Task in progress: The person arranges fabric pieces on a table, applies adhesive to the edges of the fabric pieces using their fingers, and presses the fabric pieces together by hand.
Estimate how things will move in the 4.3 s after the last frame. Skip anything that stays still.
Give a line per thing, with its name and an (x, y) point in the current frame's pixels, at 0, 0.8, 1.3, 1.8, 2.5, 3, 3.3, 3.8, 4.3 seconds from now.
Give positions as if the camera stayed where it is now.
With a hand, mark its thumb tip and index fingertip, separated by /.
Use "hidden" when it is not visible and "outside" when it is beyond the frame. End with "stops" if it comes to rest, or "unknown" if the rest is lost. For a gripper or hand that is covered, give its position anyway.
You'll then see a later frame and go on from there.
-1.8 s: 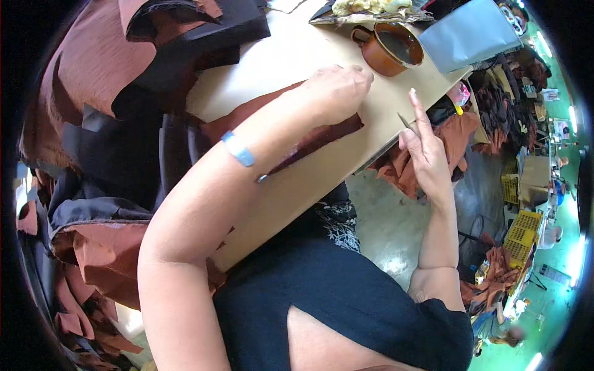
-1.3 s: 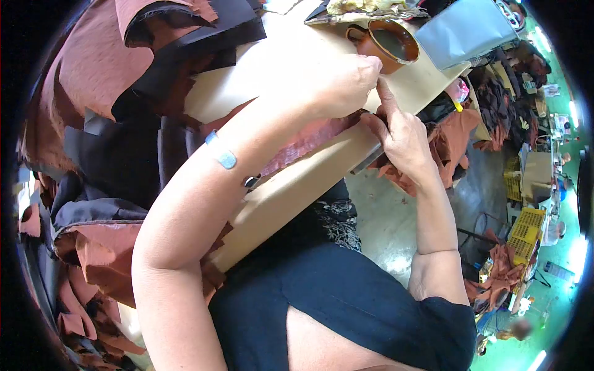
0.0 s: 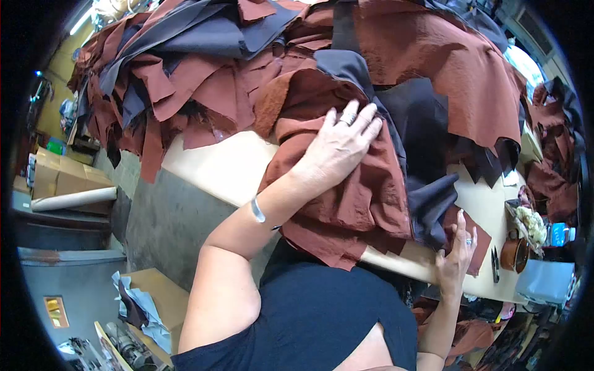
rust and dark gray sewn fabric piece: (353, 176) (344, 169) (353, 170) (324, 126) (176, 43) outside stops
rust and dark gray sewn fabric piece: (441, 74) (441, 74) (441, 74) (441, 74) (441, 74) (446, 75) (448, 83) (343, 107) (285, 110)
left hand: (361, 140)/(377, 118) (257, 97)/(278, 77) (338, 98)/(367, 72) (324, 53)/(328, 48) (113, 61)/(111, 58) (397, 6)/outside (433, 6)/(428, 3) outside (380, 134)/(382, 121)
right hand: (446, 250)/(460, 212) (445, 251)/(458, 213) (443, 251)/(457, 213) (422, 266)/(466, 228) (422, 250)/(451, 224) (431, 245)/(457, 224) (436, 246)/(462, 225) (455, 252)/(486, 239) (435, 227)/(461, 195)

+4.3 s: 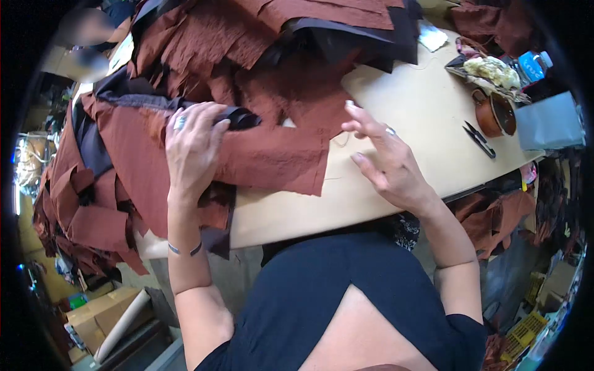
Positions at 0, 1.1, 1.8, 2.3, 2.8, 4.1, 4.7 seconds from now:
rust and dark gray sewn fabric piece: (162, 162) (205, 164) (234, 141) (247, 157) (260, 151) (254, 164) (252, 167)
left hand: (225, 122)/(220, 107) (257, 144)/(251, 109) (213, 85)/(223, 64) (346, 169)/(367, 149) (354, 174)/(373, 153) stops
right hand: (356, 157)/(351, 106) (432, 126)/(446, 77) (413, 74)/(399, 34) (482, 146)/(479, 119) (494, 143)/(503, 117) (461, 158)/(459, 134) (448, 164)/(438, 137)

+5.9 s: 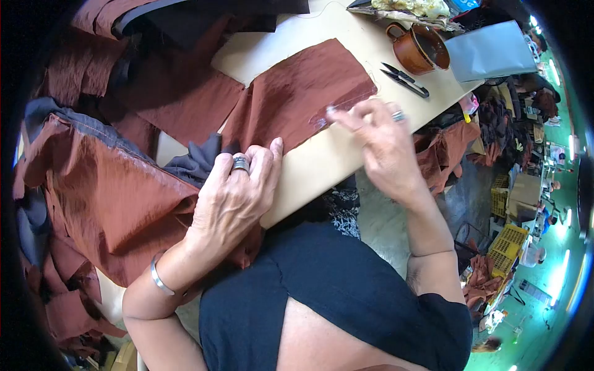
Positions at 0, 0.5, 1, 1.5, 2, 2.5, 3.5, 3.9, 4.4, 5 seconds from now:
rust and dark gray sewn fabric piece: (158, 190) (158, 193) (148, 192) (146, 196) (144, 194) (142, 195) (136, 198) (107, 188) (73, 213) (45, 117)
left hand: (257, 172)/(271, 139) (250, 177)/(250, 166) (235, 180)/(247, 159) (236, 198)/(239, 183) (243, 204)/(241, 197) (238, 211)/(248, 189) (239, 212)/(241, 200) (231, 203)/(236, 179) (230, 200)/(233, 177) (129, 199)/(126, 177)
right hand: (361, 135)/(335, 117) (321, 158)/(316, 125) (306, 174)/(284, 138) (302, 173)/(272, 141) (293, 177)/(268, 145) (288, 178)/(261, 155) (289, 185)/(255, 166) (389, 95)/(377, 74) unknown

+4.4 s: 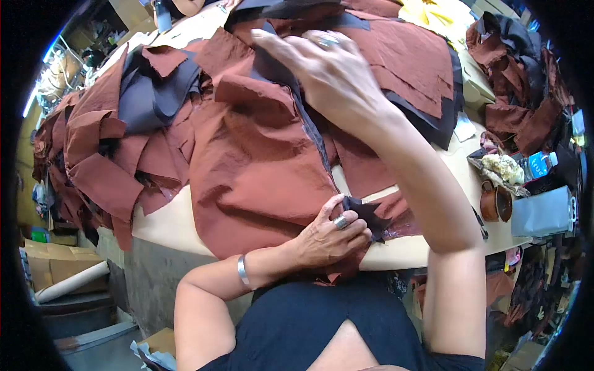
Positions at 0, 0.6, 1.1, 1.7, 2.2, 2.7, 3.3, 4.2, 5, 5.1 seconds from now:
rust and dark gray sewn fabric piece: (265, 167) (332, 111) (317, 137) (327, 138) (366, 157) (379, 167) (346, 172) (359, 178) (365, 176) (364, 177)
left hand: (353, 244)/(365, 233) (314, 199)/(325, 188) (230, 167)/(242, 155) (358, 170)/(383, 154) (378, 209)/(382, 205) (423, 186)/(431, 180) (370, 211)/(392, 207) (371, 220)/(394, 213) stops
right hand: (302, 66)/(261, 35) (519, 66)/(514, 24) (407, 214)/(439, 169) (446, 212)/(458, 185) (487, 196)/(499, 175) (525, 210)/(547, 190) (468, 214)/(468, 191) (497, 223)/(510, 212) (456, 238)/(461, 224) (459, 236)/(463, 224)

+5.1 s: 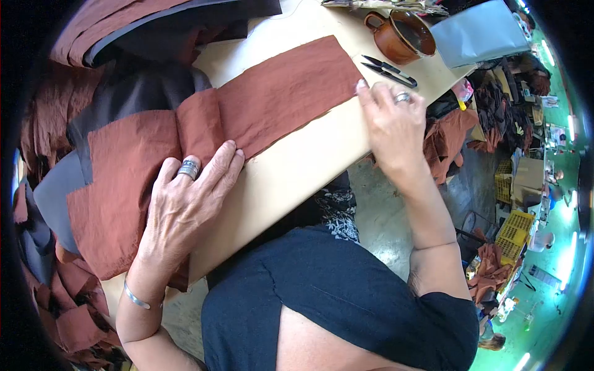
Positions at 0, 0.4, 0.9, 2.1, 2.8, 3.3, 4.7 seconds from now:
left hand: (213, 184)/(233, 152) (211, 185)/(235, 152) (212, 187)/(234, 155) (217, 189)/(233, 164) (214, 195)/(230, 172) (211, 204)/(220, 181) (215, 208)/(216, 189)
right hand: (367, 106)/(364, 86) (357, 117)/(345, 88) (336, 131)/(310, 111) (336, 132)/(321, 105) (310, 146)/(297, 111) (297, 154)/(281, 121) (264, 166)/(253, 165)

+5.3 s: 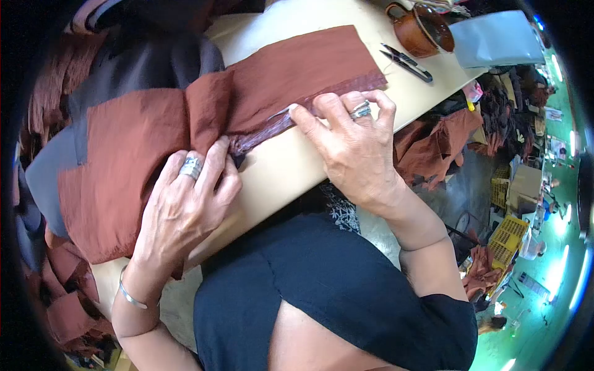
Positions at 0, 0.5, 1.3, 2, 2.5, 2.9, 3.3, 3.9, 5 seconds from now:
black thread snips: (407, 63) (399, 56) (400, 65) (400, 73) (398, 57) (383, 47) stops
rust and dark gray sewn fabric piece: (158, 130) (159, 131) (160, 128) (161, 128) (159, 129) (103, 173) (73, 194) (67, 205) (42, 264)
left hand: (215, 185)/(222, 164) (212, 187)/(219, 164) (213, 186)/(221, 163) (213, 184)/(223, 161) (214, 183)/(225, 159) (177, 184)/(180, 144) (122, 88)/(120, 68) (131, 234)/(120, 211) unknown
right hand: (316, 133)/(294, 109) (414, 78)/(401, 43) (465, 115)/(482, 83) (413, 76)/(388, 28) (405, 68)/(391, 22) (386, 44)/(386, 4) (354, 67)/(374, 2) unknown

